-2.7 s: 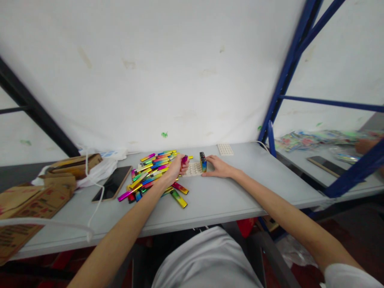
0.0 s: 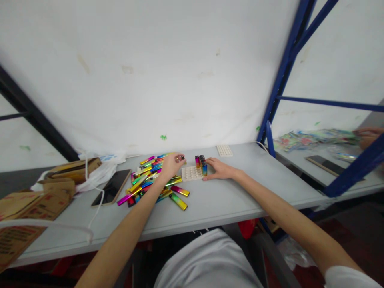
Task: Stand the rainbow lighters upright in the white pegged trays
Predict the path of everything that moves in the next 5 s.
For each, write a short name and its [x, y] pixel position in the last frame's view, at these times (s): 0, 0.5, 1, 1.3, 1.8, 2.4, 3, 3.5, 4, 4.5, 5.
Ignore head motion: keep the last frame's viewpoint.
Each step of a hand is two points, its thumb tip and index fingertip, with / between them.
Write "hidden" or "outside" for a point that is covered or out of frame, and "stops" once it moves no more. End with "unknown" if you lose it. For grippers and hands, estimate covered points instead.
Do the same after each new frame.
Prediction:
gold metallic lighter: [180, 158] [179, 159] [181, 162] [182, 162] [189, 167] [198, 165] stops
magenta and gold lighter: hidden hidden hidden hidden hidden hidden hidden hidden [171, 167] [177, 154] [184, 162]
left hand: [186, 160]/[185, 158] [181, 149]/[186, 152] [184, 158]/[181, 166] [184, 156]/[185, 165] [195, 159]/[194, 162] [198, 165]/[201, 162] [198, 166]/[202, 158] unknown

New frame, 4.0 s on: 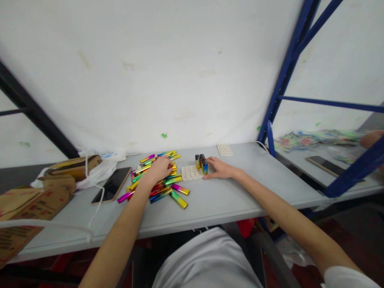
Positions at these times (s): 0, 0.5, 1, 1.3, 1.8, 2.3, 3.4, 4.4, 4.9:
magenta and gold lighter: [171, 166] [177, 152] [184, 161] [187, 160] [184, 161] [182, 161] [190, 161] [193, 160] [196, 164]
left hand: [174, 170]/[172, 171] [180, 154]/[180, 152] [191, 159]/[188, 162] [195, 161]/[191, 164] [192, 158]/[186, 167] [190, 157]/[185, 165] [197, 162]/[197, 162] [201, 162]/[197, 162] [201, 166]/[200, 162]

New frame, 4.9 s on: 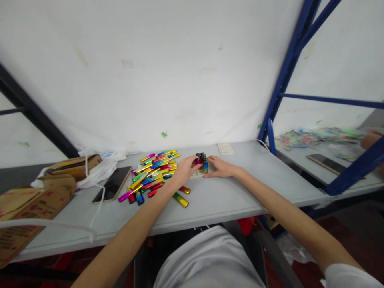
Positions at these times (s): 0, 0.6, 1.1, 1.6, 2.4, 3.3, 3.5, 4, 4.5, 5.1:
blue and gold lighter: hidden hidden hidden [169, 155] [185, 159] [185, 162] [185, 162] [189, 162] [192, 167] [199, 167]
left hand: [202, 165]/[201, 161] [191, 158]/[193, 154] [163, 165]/[165, 163] [170, 156]/[172, 155] [195, 162]/[192, 158] [192, 160]/[186, 169] [191, 161]/[186, 168] [196, 159]/[193, 166] [196, 159]/[197, 162] [201, 165]/[203, 162]

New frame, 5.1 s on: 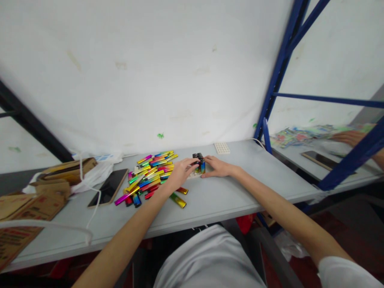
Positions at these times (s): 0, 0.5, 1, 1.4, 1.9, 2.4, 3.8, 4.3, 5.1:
silver and gold lighter: hidden hidden hidden [158, 168] [171, 153] [182, 149] [185, 162] [184, 162] [188, 164]
left hand: [198, 165]/[200, 162] [199, 166]/[199, 161] [183, 160]/[184, 159] [162, 174]/[161, 172] [171, 152]/[165, 152] [179, 153]/[177, 153] [191, 157]/[192, 161] [191, 161]/[184, 171] [195, 160]/[188, 165]

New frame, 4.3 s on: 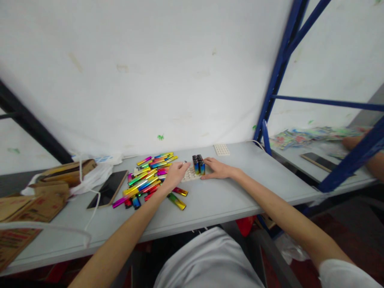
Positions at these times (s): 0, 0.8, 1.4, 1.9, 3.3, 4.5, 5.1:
silver and gold lighter: [184, 164] [187, 166] [195, 169] stops
blue and gold lighter: hidden hidden hidden hidden [157, 160] [174, 158] [166, 159]
left hand: [190, 162]/[183, 172] [194, 161]/[188, 167] [197, 167]/[199, 165] [198, 169]/[200, 166] [160, 166]/[161, 162] [184, 158]/[179, 164] [173, 155]/[168, 165]

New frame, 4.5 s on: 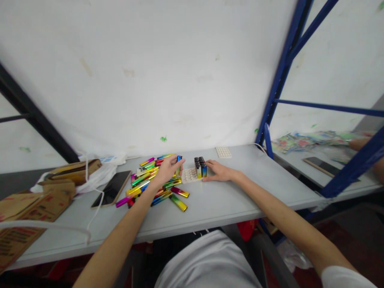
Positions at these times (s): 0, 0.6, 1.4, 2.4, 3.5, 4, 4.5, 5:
blue and gold lighter: [176, 160] [169, 161] [178, 161] [188, 162] [191, 163] stops
left hand: [187, 160]/[181, 165] [176, 157]/[170, 166] [185, 159]/[182, 161] [193, 163]/[194, 161] [193, 162]/[193, 161] [194, 167]/[194, 167] [165, 166]/[169, 161] [170, 156]/[173, 156]

